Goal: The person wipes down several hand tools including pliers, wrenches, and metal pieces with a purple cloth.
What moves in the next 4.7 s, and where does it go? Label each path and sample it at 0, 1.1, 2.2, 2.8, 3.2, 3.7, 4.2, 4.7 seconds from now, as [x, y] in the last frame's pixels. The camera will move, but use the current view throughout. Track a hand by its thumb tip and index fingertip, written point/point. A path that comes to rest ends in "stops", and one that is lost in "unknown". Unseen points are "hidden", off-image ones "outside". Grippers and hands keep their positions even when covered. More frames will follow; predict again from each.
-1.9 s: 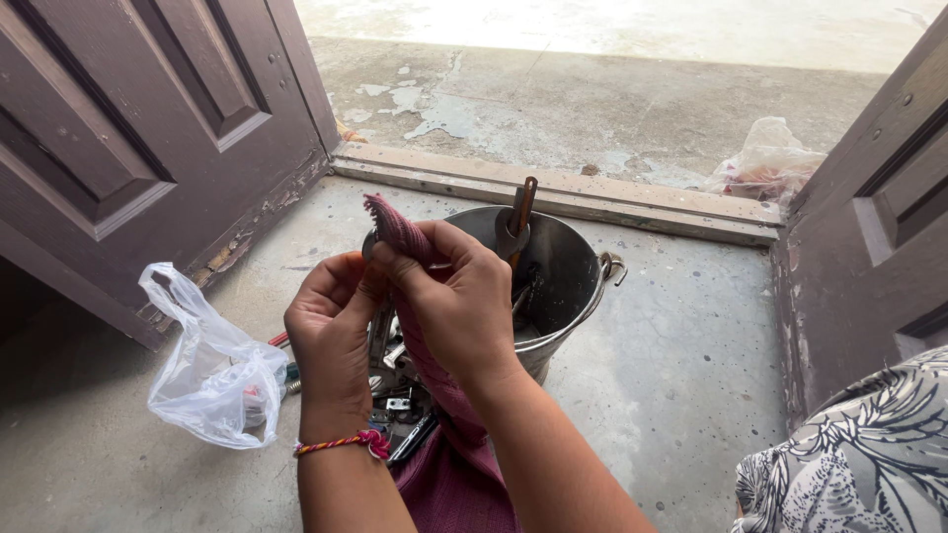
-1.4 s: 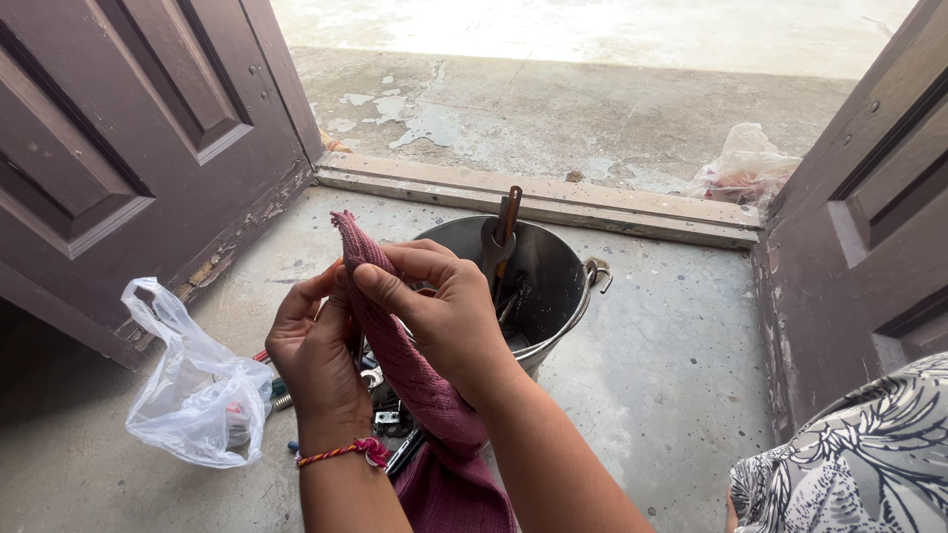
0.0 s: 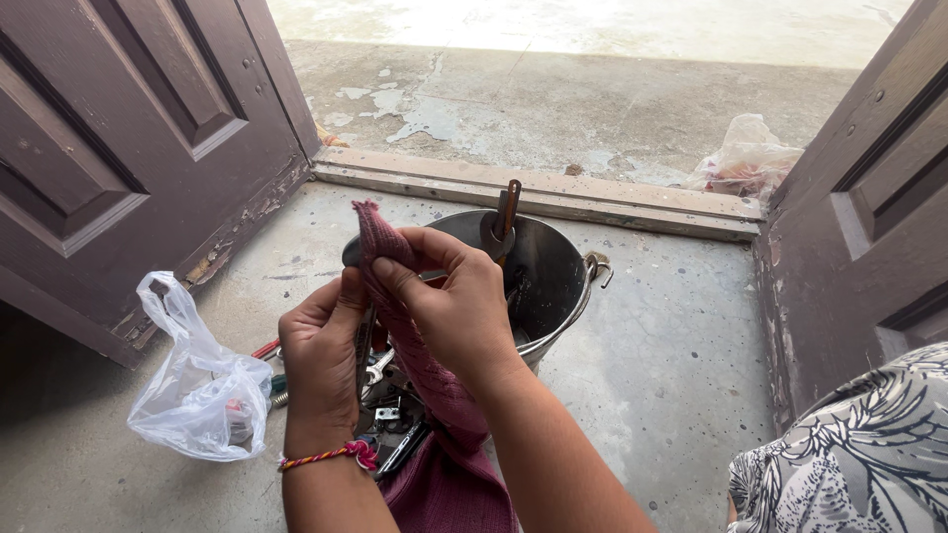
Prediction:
purple knitted cloth: [452, 412] [450, 418] [428, 470] [432, 486] [436, 492] [434, 491] [428, 498] [430, 481]
silver open-ended wrench: [363, 323] [346, 319] [323, 274] [328, 293] [339, 297] [347, 278] [344, 289] [362, 288]
left hand: [352, 275]/[379, 275] [318, 266]/[363, 290] [305, 265]/[339, 257] [274, 270]/[310, 244] [285, 270]/[310, 248] [330, 250]/[336, 224] [344, 246]/[336, 226] [361, 251]/[360, 232]
right hand: [384, 267]/[383, 243] [361, 275]/[339, 271] [359, 281]/[351, 251] [333, 321]/[349, 302] [337, 331]/[354, 309] [350, 289]/[347, 278] [346, 322]/[343, 305] [355, 302]/[352, 292]

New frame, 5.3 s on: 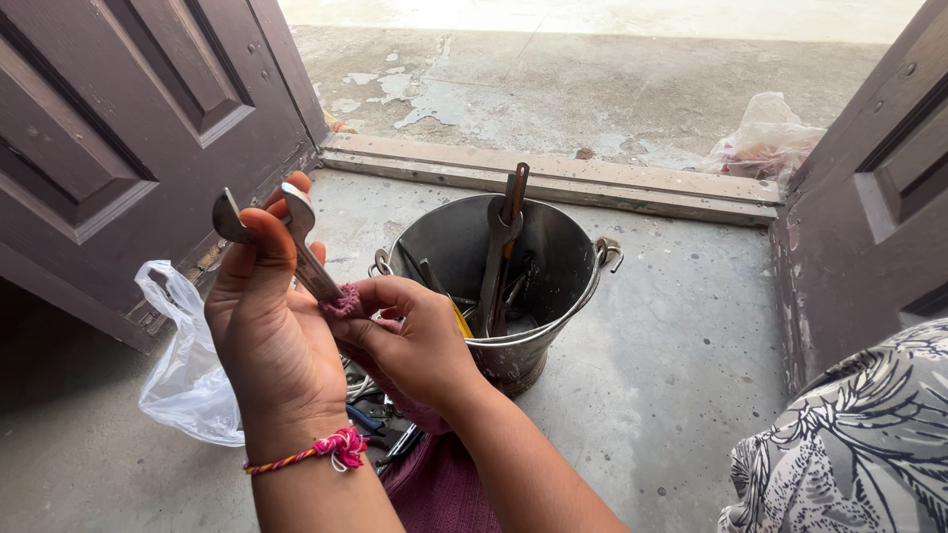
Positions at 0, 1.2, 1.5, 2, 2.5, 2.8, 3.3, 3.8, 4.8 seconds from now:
purple knitted cloth: [437, 459] [429, 441] [445, 430] [439, 440] [449, 436] [448, 432] [444, 449] [433, 477] [446, 437]
silver open-ended wrench: [318, 281] [301, 294] [346, 322] [258, 333] [314, 299] [387, 297] [343, 296] [250, 293] [172, 305]
left hand: [259, 220]/[284, 207] [239, 219]/[276, 216] [284, 238]/[320, 225] [75, 311]/[192, 329] [219, 258]/[261, 239] [368, 241]/[393, 244] [262, 217]/[296, 201] [279, 259]/[289, 263] [138, 321]/[233, 313]
right hand: [337, 327]/[335, 298] [333, 321]/[334, 301] [350, 269]/[341, 256] [328, 337]/[324, 337] [344, 336]/[346, 333] [385, 267]/[374, 264] [361, 342]/[356, 326] [335, 322]/[330, 292] [344, 338]/[341, 312]

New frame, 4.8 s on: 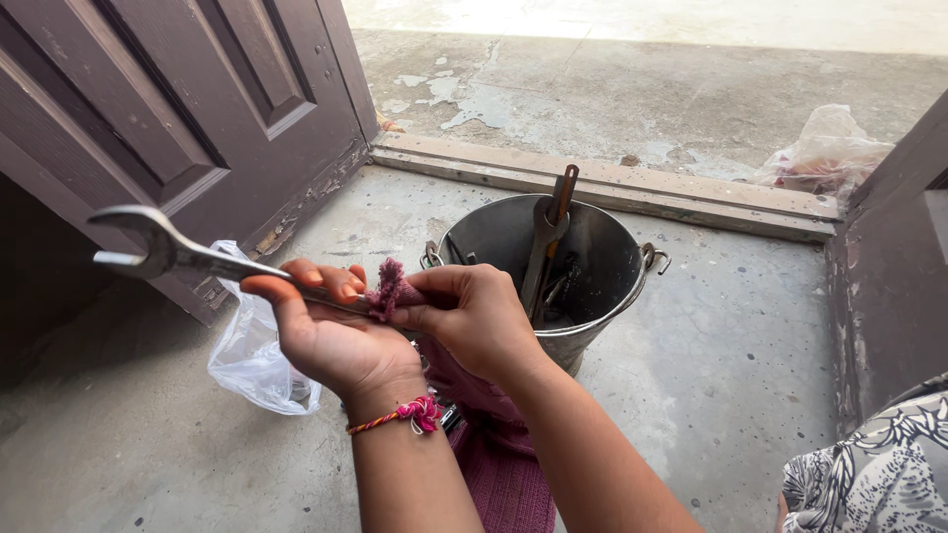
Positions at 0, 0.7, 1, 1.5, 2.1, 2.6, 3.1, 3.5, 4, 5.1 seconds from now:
purple knitted cloth: [489, 422] [477, 418] [482, 423] [472, 440] [466, 419] [473, 422] [476, 428] [484, 419] [488, 444] [532, 394]
silver open-ended wrench: [259, 275] [298, 329] [314, 315] [330, 299] [277, 317] [287, 273] [259, 280] [270, 287] [341, 226] [468, 295]
left hand: [231, 287]/[308, 287] [254, 338]/[284, 327] [278, 302]/[316, 308] [287, 260]/[325, 277] [251, 285]/[287, 321] [320, 247]/[323, 270] [266, 253]/[308, 304] [211, 284]/[313, 291] [328, 243]/[402, 214] [407, 259]/[491, 272]
right hand: [400, 320]/[398, 296] [410, 267]/[384, 298] [394, 334]/[406, 315] [393, 320]/[420, 319] [383, 288]/[374, 312] [390, 305]/[379, 310] [396, 291]/[392, 310] [416, 292]/[431, 317] [378, 279]/[377, 244] [524, 264]/[509, 265]

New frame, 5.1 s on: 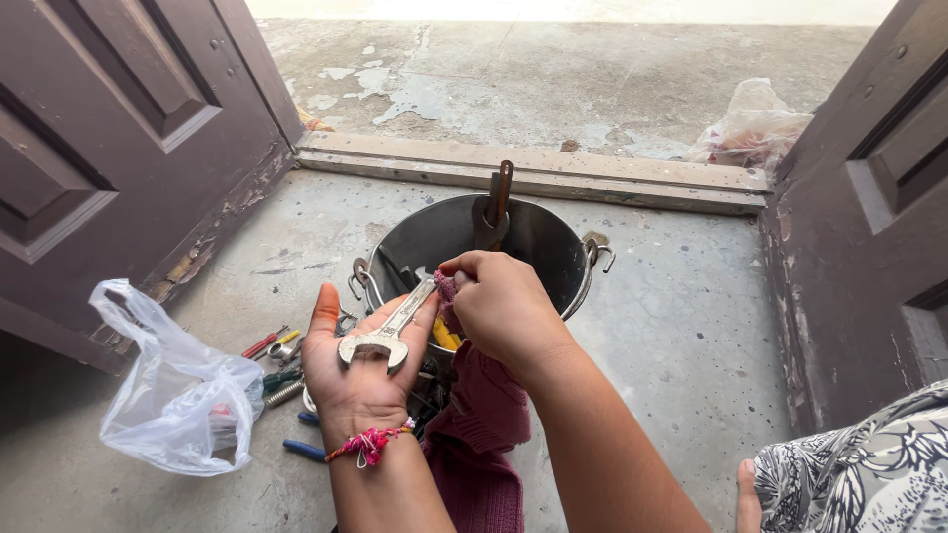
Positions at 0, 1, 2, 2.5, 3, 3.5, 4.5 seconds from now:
purple knitted cloth: [481, 417] [471, 419] [437, 469] [450, 479] [453, 483] [441, 461] [409, 486]
silver open-ended wrench: [400, 315] [351, 300] stops
long ring spanner: hidden hidden [404, 453] [386, 446] [362, 457] [335, 375] [307, 325]
left hand: [327, 281]/[428, 282] [228, 272]/[347, 256] [378, 466]/[372, 457] [357, 477]/[331, 461] [323, 491]/[302, 523] [311, 327]/[296, 323] [263, 286]/[261, 264]
right hand: [460, 275]/[444, 276] [415, 290]/[417, 289] [345, 380]/[348, 348] [371, 402]/[365, 373] [372, 413]/[361, 383] [368, 304]/[368, 284] [297, 345]/[295, 334]

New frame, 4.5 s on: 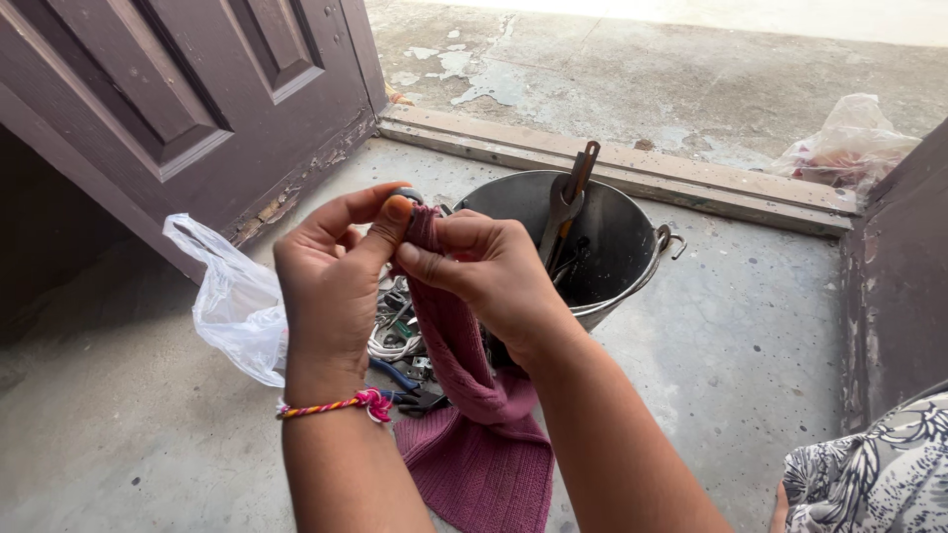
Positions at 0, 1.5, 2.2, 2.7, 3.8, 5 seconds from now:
purple knitted cloth: [481, 392] [498, 383] [494, 390] [466, 403] [479, 402] [503, 373]
long ring spanner: [415, 244] [294, 183] [353, 245] [279, 201] [357, 200] [436, 230]
left hand: [397, 198]/[393, 182] [368, 185]/[348, 170] [407, 239]/[373, 226] [308, 230]/[329, 217] [353, 220]/[368, 194] [413, 215]/[453, 248]
right hand: [407, 258]/[403, 252] [426, 273]/[426, 244] [413, 242]/[445, 226] [384, 324]/[391, 276] [417, 332]/[425, 297] [454, 223]/[450, 189]

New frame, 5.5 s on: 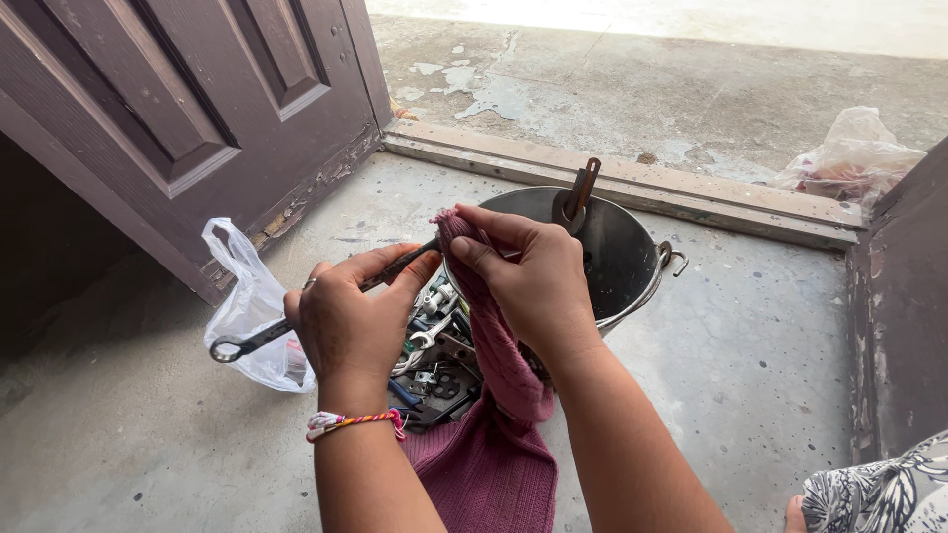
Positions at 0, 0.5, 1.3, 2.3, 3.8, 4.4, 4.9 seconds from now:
purple knitted cloth: [507, 397] [500, 396] [501, 394] [519, 402] [535, 387] [536, 392] [505, 392]
long ring spanner: [333, 299] [361, 296] [440, 277] [337, 303] [425, 249] [526, 244] [526, 244]
left hand: [436, 253]/[409, 250] [434, 252]/[421, 251] [459, 264]/[455, 262] [461, 285]/[434, 282] [406, 223]/[390, 210] [422, 241]/[451, 213] [410, 219]/[421, 198]
right hand: [459, 250]/[466, 210] [455, 238]/[470, 214] [498, 208]/[499, 200] [475, 239]/[478, 231] [543, 261]/[536, 262] [531, 273]/[547, 254] [462, 275]/[475, 270]

